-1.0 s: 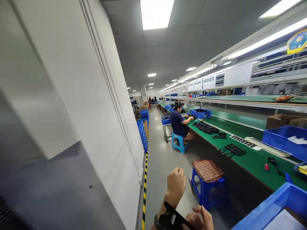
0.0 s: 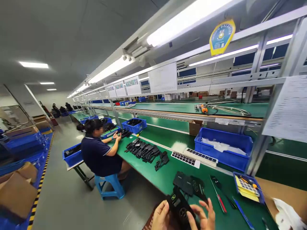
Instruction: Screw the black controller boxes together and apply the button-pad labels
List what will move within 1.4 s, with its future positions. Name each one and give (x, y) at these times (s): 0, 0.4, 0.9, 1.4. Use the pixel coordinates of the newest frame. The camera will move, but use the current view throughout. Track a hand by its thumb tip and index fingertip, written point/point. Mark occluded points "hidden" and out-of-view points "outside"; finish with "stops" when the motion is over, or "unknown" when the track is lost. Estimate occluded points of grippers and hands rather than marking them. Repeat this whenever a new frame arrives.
black button-pad label with green markings: (182, 208) (209, 172) (190, 184) (201, 186)
black button-pad label with green markings: (178, 206) (165, 172) (160, 174) (164, 177)
left hand: (168, 203)/(168, 206) (161, 164)/(163, 165) (173, 176)/(169, 181) (173, 161)/(172, 166)

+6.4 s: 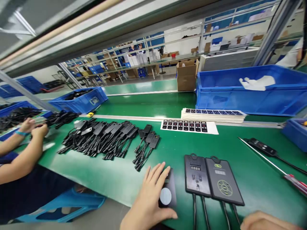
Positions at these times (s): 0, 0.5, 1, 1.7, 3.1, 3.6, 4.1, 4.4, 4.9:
black button-pad label with green markings: (166, 188) (179, 184) (194, 180) (200, 174) (199, 177) (199, 179) (198, 177) stops

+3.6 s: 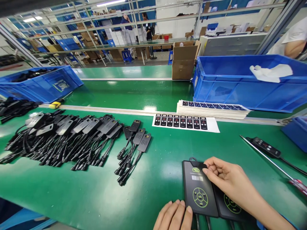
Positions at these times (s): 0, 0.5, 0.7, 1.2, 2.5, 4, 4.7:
black button-pad label with green markings: (199, 188) (198, 186) (197, 188) (198, 186) (202, 190) (210, 215) (199, 223)
black controller box with cables: (199, 188) (199, 188) (199, 188) (199, 188) (212, 202) outside outside
right hand: (203, 168)/(206, 173) (201, 173)/(199, 156) outside/(187, 168) outside (223, 204)/(215, 180) (223, 217)/(207, 183) (208, 225)/(205, 187)

